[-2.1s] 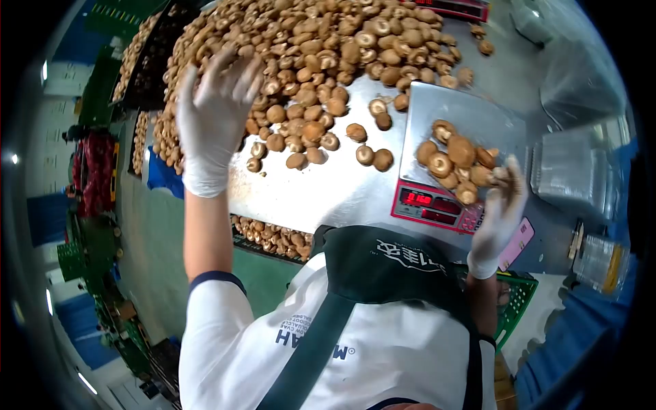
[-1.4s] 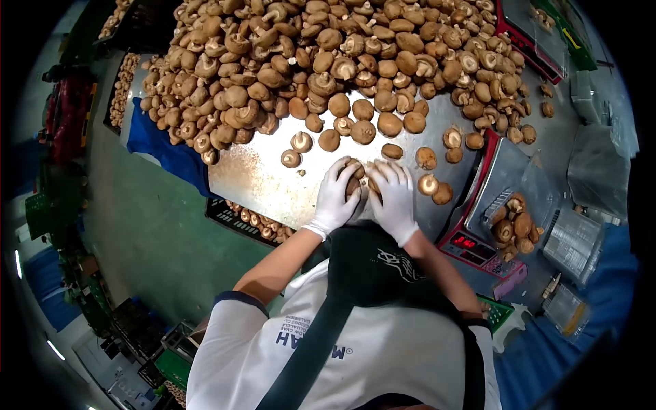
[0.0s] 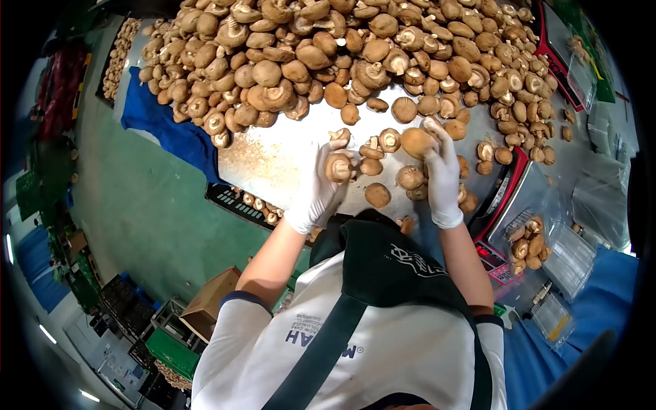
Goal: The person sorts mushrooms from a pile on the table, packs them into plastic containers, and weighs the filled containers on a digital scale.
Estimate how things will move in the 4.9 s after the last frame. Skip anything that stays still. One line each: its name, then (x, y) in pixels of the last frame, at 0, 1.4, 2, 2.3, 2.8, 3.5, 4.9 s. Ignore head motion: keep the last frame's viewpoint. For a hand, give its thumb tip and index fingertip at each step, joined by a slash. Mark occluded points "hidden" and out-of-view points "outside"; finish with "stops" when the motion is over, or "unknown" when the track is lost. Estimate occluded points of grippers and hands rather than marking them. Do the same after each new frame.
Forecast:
clear plastic clamshell container: (533, 236) (533, 236) (533, 236) (533, 236) (533, 236) (538, 230) (510, 267)
handful of brown mushrooms: (339, 167) (540, 240) (540, 236) (540, 236) (540, 236) (545, 240) (514, 277)
left hand: (312, 141)/(345, 141) (441, 196)/(444, 182) (435, 226)/(441, 206) (408, 231)/(424, 222) (535, 245)/(552, 231) (545, 259)/(558, 248) (491, 304)/(499, 299)
right hand: (429, 147)/(426, 128) (535, 249)/(555, 238) (519, 265)/(537, 253) (425, 234)/(434, 220) (549, 287)/(557, 280) (554, 281)/(561, 274) (511, 301)/(513, 283)

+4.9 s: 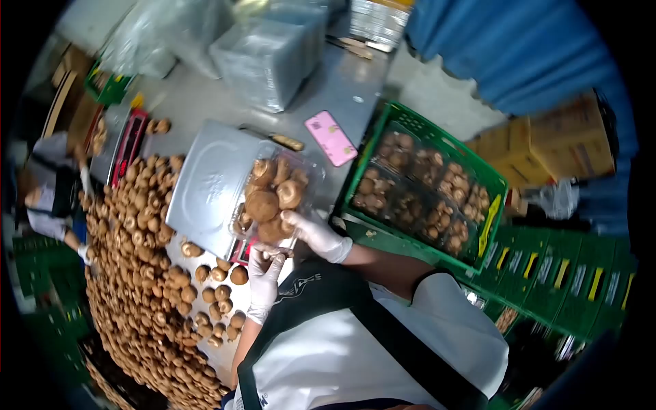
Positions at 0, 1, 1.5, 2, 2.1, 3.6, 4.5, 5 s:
clear plastic clamshell container: hidden hidden hidden (230, 167) (220, 184) (204, 180) stops
handful of brown mushrooms: hidden hidden hidden hidden hidden (204, 342) (204, 342) (195, 330)
left hand: (282, 256)/(274, 246) (261, 287)/(256, 280) (262, 334)/(257, 331) (268, 299)/(251, 286) (266, 298)/(249, 284) (208, 345)/(199, 344) (208, 338)/(189, 335) (198, 330)/(187, 321)
right hand: (283, 215)/(281, 197) (323, 68)/(324, 48) (271, 30)/(273, 32) (248, 191)/(238, 190) (233, 214)/(216, 210) (195, 325)/(182, 322) (191, 323)/(189, 320) (178, 283)/(171, 277)

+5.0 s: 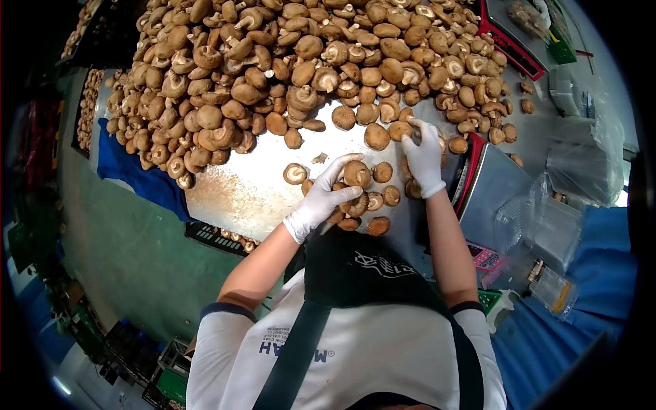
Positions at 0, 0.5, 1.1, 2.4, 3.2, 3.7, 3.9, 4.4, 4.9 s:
handful of brown mushrooms: (354, 179) (354, 183) (358, 191) (344, 181) (348, 200) (344, 188) (324, 169) (344, 170) (330, 189)
left hand: (361, 191)/(362, 159) (358, 188)/(358, 161) (362, 195)/(364, 166) (311, 167)/(344, 156) (323, 186)/(360, 174) (354, 191)/(356, 176) (332, 168)/(330, 146) (335, 160)/(337, 142) (349, 209)/(329, 162)
right hand: (405, 134)/(411, 121) (390, 175)/(395, 163) (370, 205)/(370, 179) (381, 183)/(383, 158) (397, 193)/(401, 172) (375, 129)/(384, 109) (358, 132)/(359, 105) (357, 175)/(351, 151) (339, 134)/(347, 110)

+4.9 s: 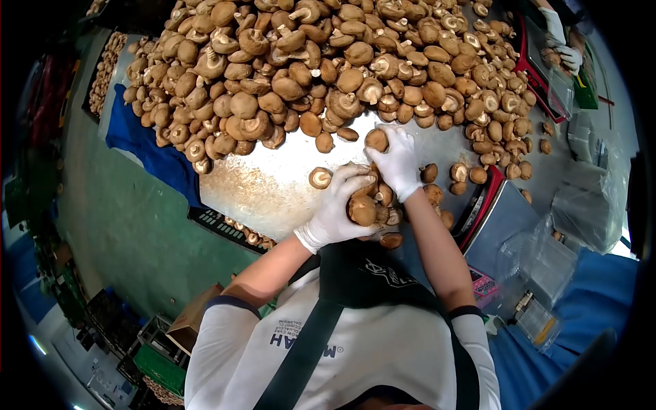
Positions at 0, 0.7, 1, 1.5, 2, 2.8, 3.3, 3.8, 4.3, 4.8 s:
handful of brown mushrooms: (362, 203) (363, 203) (367, 204) (360, 185) (360, 174) (366, 187) (370, 183) (456, 212) (526, 271) (518, 260)
left hand: (374, 224)/(367, 177) (381, 227)/(366, 179) (382, 224)/(373, 185) (378, 206)/(360, 157) (379, 190)/(366, 148) (378, 197)/(374, 172) (368, 188)/(382, 174) (457, 229)/(461, 205) (512, 280)/(528, 262) (399, 202)/(410, 178)
right hand: (373, 148)/(384, 125) (402, 195)/(410, 169) (385, 212)/(387, 193) (439, 121)/(440, 107) (418, 148)/(416, 129) (419, 148)/(421, 127) (460, 145)/(434, 136) (480, 243)/(485, 208) (533, 276)/(538, 267) (467, 183)/(477, 164)

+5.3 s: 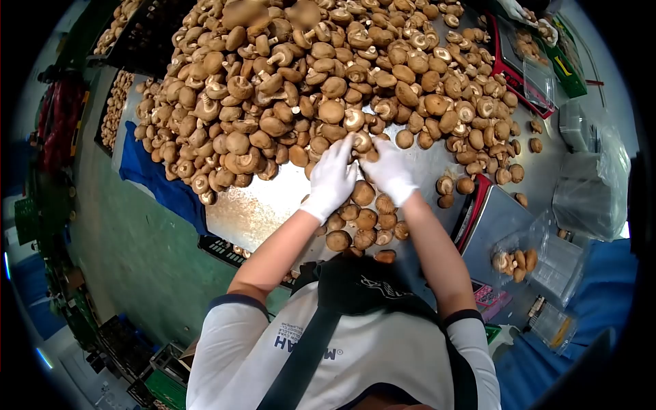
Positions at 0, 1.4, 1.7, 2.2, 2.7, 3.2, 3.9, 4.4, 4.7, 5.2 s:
handful of brown mushrooms: (361, 149) (377, 201) (375, 204) (381, 212) (383, 218) (350, 226) (319, 214) (325, 214) (320, 217) (331, 263)
left hand: (355, 165)/(351, 136) (359, 199)/(373, 193) (355, 202)/(366, 195) (363, 213)/(364, 210) (362, 209)/(371, 196) (349, 210)/(359, 198) (311, 192)/(321, 180) (315, 203)/(331, 191) (305, 214)/(325, 190) (322, 267)/(342, 252)
right hand: (367, 157)/(375, 140) (388, 208)/(389, 187) (405, 210)/(396, 194) (410, 211)/(399, 199) (394, 228)/(395, 210) (346, 151)/(352, 131) (372, 188)/(376, 168) (338, 153)/(339, 136) (345, 158)/(343, 145) (297, 167)/(290, 147)

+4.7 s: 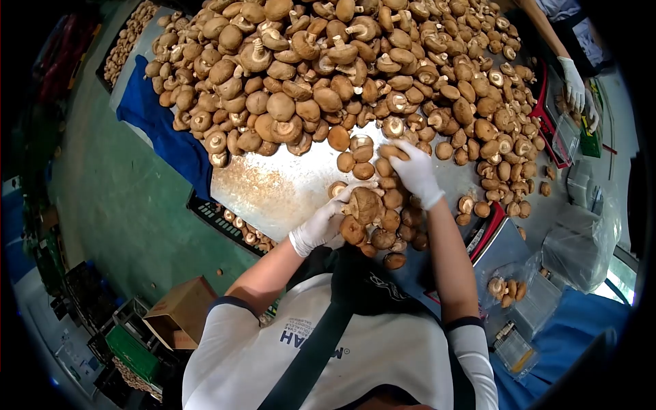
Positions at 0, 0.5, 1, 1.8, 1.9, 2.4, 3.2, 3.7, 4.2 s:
handful of brown mushrooms: (360, 213) (367, 265) (379, 277) (363, 244) (358, 241) (315, 211) (358, 234) (419, 282) (517, 322)
left hand: (347, 207)/(368, 184) (359, 269)/(379, 255) (376, 281)/(390, 269) (362, 241)/(375, 239) (353, 236)/(369, 237) (303, 197)/(320, 194) (344, 216)/(366, 204) (422, 269)/(428, 262) (513, 336)/(527, 318)
right hand: (391, 155)/(390, 140) (337, 150)/(335, 127) (408, 182)/(402, 166) (428, 194)/(425, 180) (412, 176)/(414, 161) (362, 147)/(356, 131) (427, 240)/(426, 217) (427, 301)/(440, 271) (506, 329)/(521, 321)

